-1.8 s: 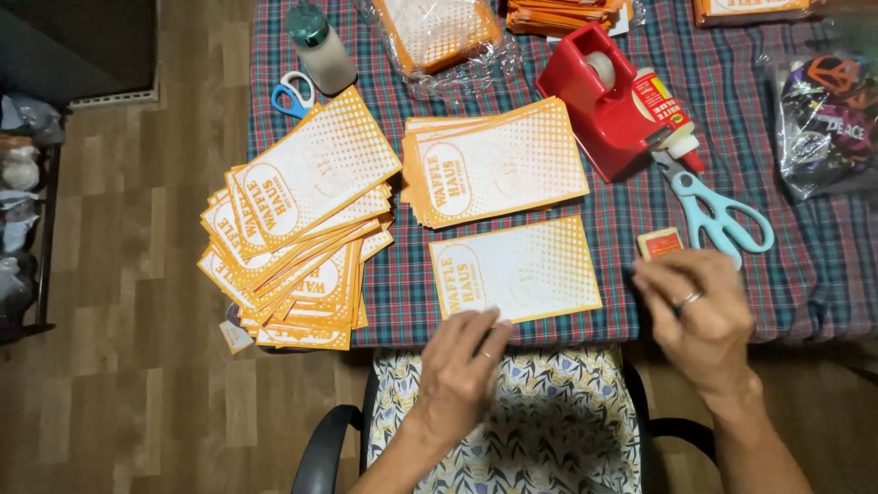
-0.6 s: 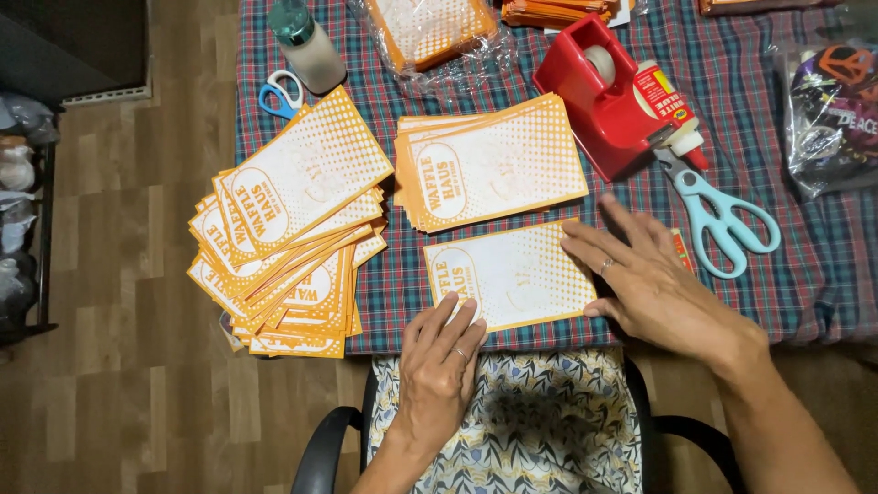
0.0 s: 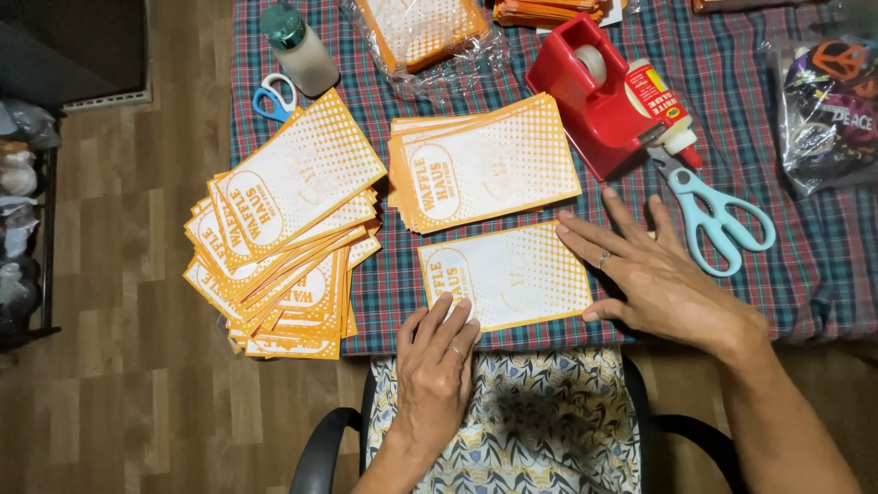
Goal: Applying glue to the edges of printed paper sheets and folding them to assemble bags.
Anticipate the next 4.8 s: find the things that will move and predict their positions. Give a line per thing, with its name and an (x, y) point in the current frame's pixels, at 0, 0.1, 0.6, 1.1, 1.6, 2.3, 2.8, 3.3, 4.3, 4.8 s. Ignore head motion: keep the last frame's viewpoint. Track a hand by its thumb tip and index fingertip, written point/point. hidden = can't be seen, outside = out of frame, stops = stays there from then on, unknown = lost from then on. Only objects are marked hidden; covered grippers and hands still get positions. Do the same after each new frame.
small yellow glue bottle with blue tip: (663, 256) (663, 256) (663, 256) (663, 256) (663, 256) (663, 256) (663, 256) (663, 256) (656, 269) (639, 268)
orange and white Waffle Haus paper bag: (505, 276) (505, 276) (505, 278) (493, 282) (494, 322) (296, 194) stops
orange and white Waffle Haus paper bag: (492, 163) (492, 163) (492, 163) (492, 163) (494, 181) (509, 276) (513, 267) (511, 269) (509, 274) (505, 255)
left hand: (475, 337)/(478, 323) (476, 336)/(479, 324) (564, 258)/(543, 215) (395, 300)/(387, 250) (443, 342)/(463, 307) (510, 337)/(506, 300) (505, 313)/(499, 309) (497, 300)/(494, 297) (547, 287)/(532, 256) (550, 291)/(536, 226)
right hand: (594, 318)/(559, 228) (594, 318)/(559, 226) (586, 318)/(553, 227) (583, 325)/(559, 233) (558, 214)/(517, 201) (599, 298)/(589, 264) (638, 291)/(619, 295) (641, 300)/(602, 292) (645, 283)/(668, 241) (630, 279)/(649, 258)

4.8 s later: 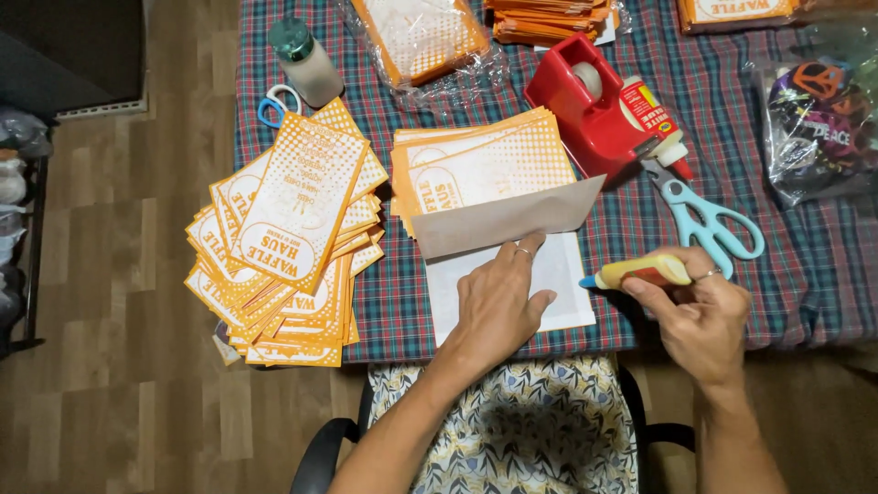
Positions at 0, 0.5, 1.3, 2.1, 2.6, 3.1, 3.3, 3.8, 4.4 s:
small yellow glue bottle with blue tip: (639, 272) (631, 238) (658, 314) (496, 342) (657, 289) stops
orange and white Waffle Haus paper bag: (508, 261) (509, 263) (508, 263) (511, 267) (515, 289) stops
left hand: (552, 296)/(538, 232) (564, 306)/(541, 242) (562, 303)/(542, 237) (531, 263)/(542, 262) (555, 368)/(556, 363) (452, 347)/(465, 330) (451, 345)/(464, 330) (462, 348)/(467, 332) (531, 293)/(536, 233)
right hand: (631, 284)/(648, 263) (620, 242)/(639, 230) (650, 322)/(669, 298) (484, 354)/(497, 325) (660, 271)/(679, 251) (589, 332)/(573, 314) (591, 329)/(574, 315) (583, 318)/(570, 293) (591, 321)/(565, 242)

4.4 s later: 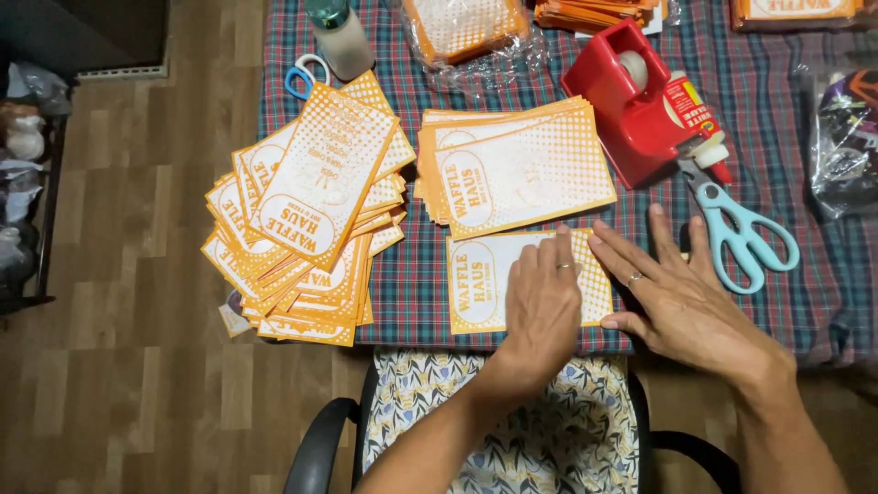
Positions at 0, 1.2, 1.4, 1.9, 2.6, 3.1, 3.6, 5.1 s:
small yellow glue bottle with blue tip: (686, 288) (686, 288) (686, 288) (686, 288) (686, 288) (683, 289) (662, 266) (660, 329)
orange and white Waffle Haus paper bag: (530, 281) (339, 178) (340, 166) (326, 182) stops
orange and white Waffle Haus paper bag: (525, 174) (520, 263) (515, 293) (518, 286) (524, 283) (520, 284) (514, 255) (514, 258)
left hand: (549, 288)/(561, 227) (287, 205)/(261, 147) (316, 171)/(300, 133) (489, 342)/(519, 324) (551, 332)/(553, 349) (555, 304)/(535, 324) (557, 302)/(547, 243) (559, 303)/(550, 241)
right hand: (610, 322)/(593, 239) (594, 292)/(556, 270) (558, 342)/(549, 297) (626, 331)/(610, 294) (586, 338)/(542, 305) (668, 320)/(707, 273) (658, 275)/(681, 254) (652, 340)/(672, 317)

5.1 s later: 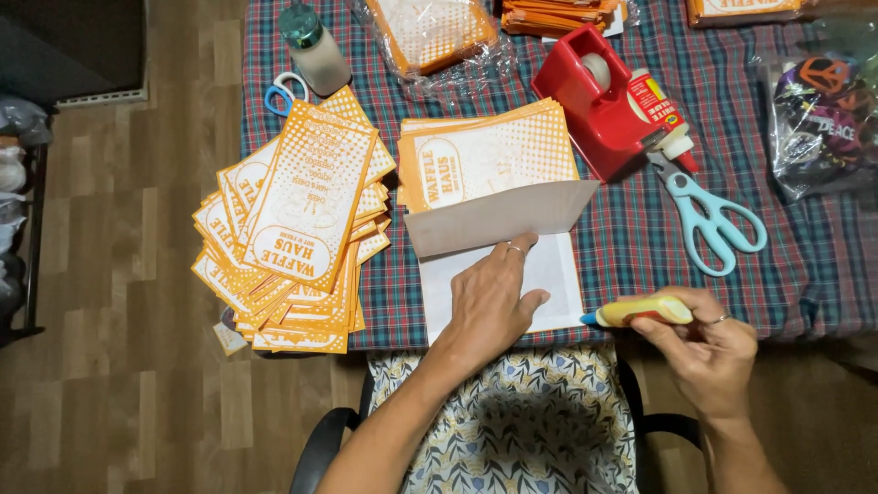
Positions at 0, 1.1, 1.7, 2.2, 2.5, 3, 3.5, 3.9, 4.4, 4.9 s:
small yellow glue bottle with blue tip: (641, 313) (597, 294) (692, 269) stops
orange and white Waffle Haus paper bag: (499, 255) (505, 286) stops
left hand: (545, 295)/(532, 237) (526, 279)/(529, 265) (492, 339)/(512, 328) (486, 339)/(502, 328) (489, 338)/(501, 330) (485, 340)/(499, 331) (498, 337)/(497, 334) (562, 277)/(549, 230) (434, 278)/(420, 251) (539, 359)/(505, 279)
right hand: (635, 325)/(651, 301) (611, 280)/(630, 248) (617, 303)/(611, 296) (582, 339)/(571, 320) (579, 340)/(570, 323) (582, 330)/(573, 318) (586, 320)/(562, 244) (581, 329)/(560, 243) (577, 324)/(558, 245) (543, 235)/(547, 196)

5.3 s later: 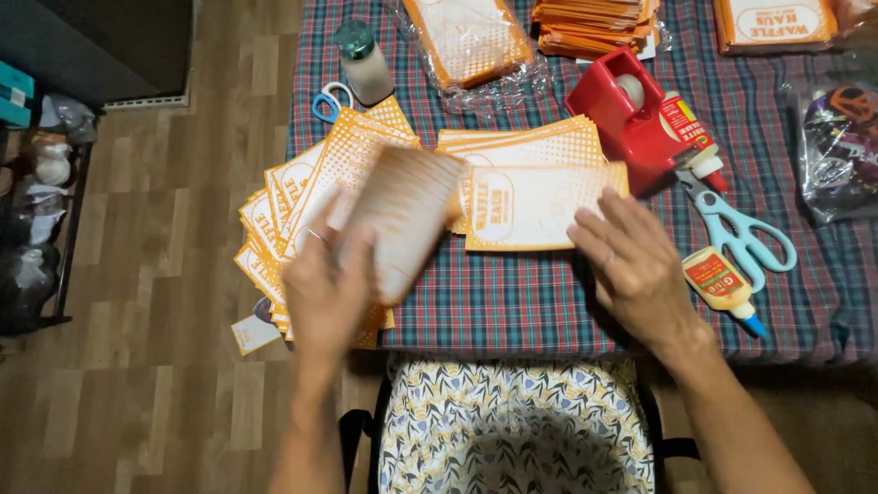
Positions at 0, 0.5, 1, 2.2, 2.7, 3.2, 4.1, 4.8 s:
orange and white Waffle Haus paper bag: (398, 222) (362, 204) stops
orange and white Waffle Haus paper bag: (546, 206) (537, 283) (543, 277) (540, 283) (539, 281) (541, 281) (538, 280) (537, 263)
left hand: (366, 237)/(340, 203) (544, 337)/(540, 305) (545, 316)/(539, 310) (560, 296)/(594, 279) (592, 286)/(602, 272) (606, 316)/(592, 287) (601, 341)/(596, 281) (578, 310)/(563, 245)
right hand: (585, 244)/(568, 234) (581, 335)/(581, 294) (660, 309)/(645, 293) (625, 327)/(622, 304) (618, 329)/(616, 311) (617, 334)/(611, 332) (615, 328)/(619, 306) (719, 287)/(745, 259)

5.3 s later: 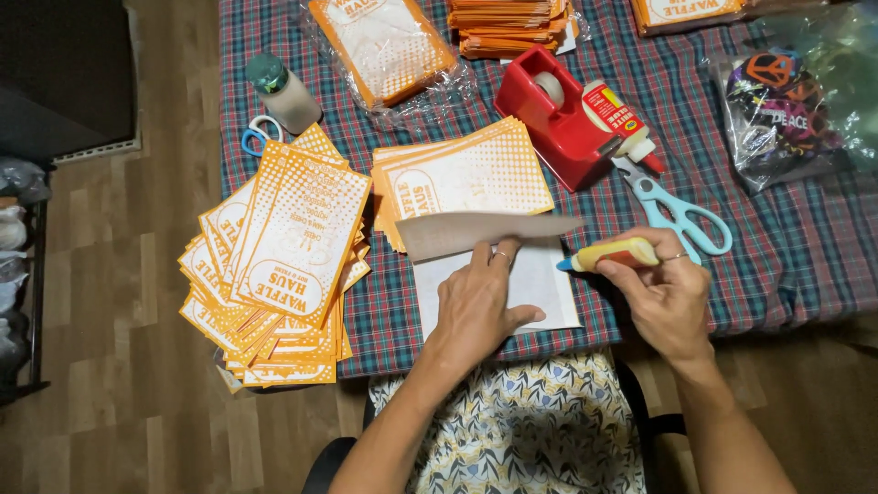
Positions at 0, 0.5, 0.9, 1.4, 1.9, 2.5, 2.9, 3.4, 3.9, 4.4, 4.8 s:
small yellow glue bottle with blue tip: (612, 255) (605, 227) (621, 285) (637, 308) (563, 325) (497, 333) (634, 281) (635, 283) (635, 283) (635, 283) hidden
orange and white Waffle Haus paper bag: (494, 265) (493, 260) (495, 271) (494, 273) (491, 262) (487, 247) (490, 286) stops
left hand: (538, 317)/(511, 243) (538, 344)/(513, 242) (547, 357)/(514, 249) (540, 326)/(510, 255) (508, 308)/(518, 254) (495, 279)/(509, 258) (499, 351)/(492, 349) (451, 353)/(456, 335) (442, 353)/(456, 335) (453, 352)/(455, 336) (451, 355)/(452, 345)
right hand: (601, 260)/(618, 239) (596, 225)/(613, 212) (613, 296)/(623, 275) (627, 319)/(637, 296) (555, 335)/(565, 309) (500, 343)/(509, 314) (631, 288)/(640, 241) (571, 336)/(553, 322) (566, 333)/(555, 323) (575, 325)/(559, 320) (569, 319)/(548, 253)

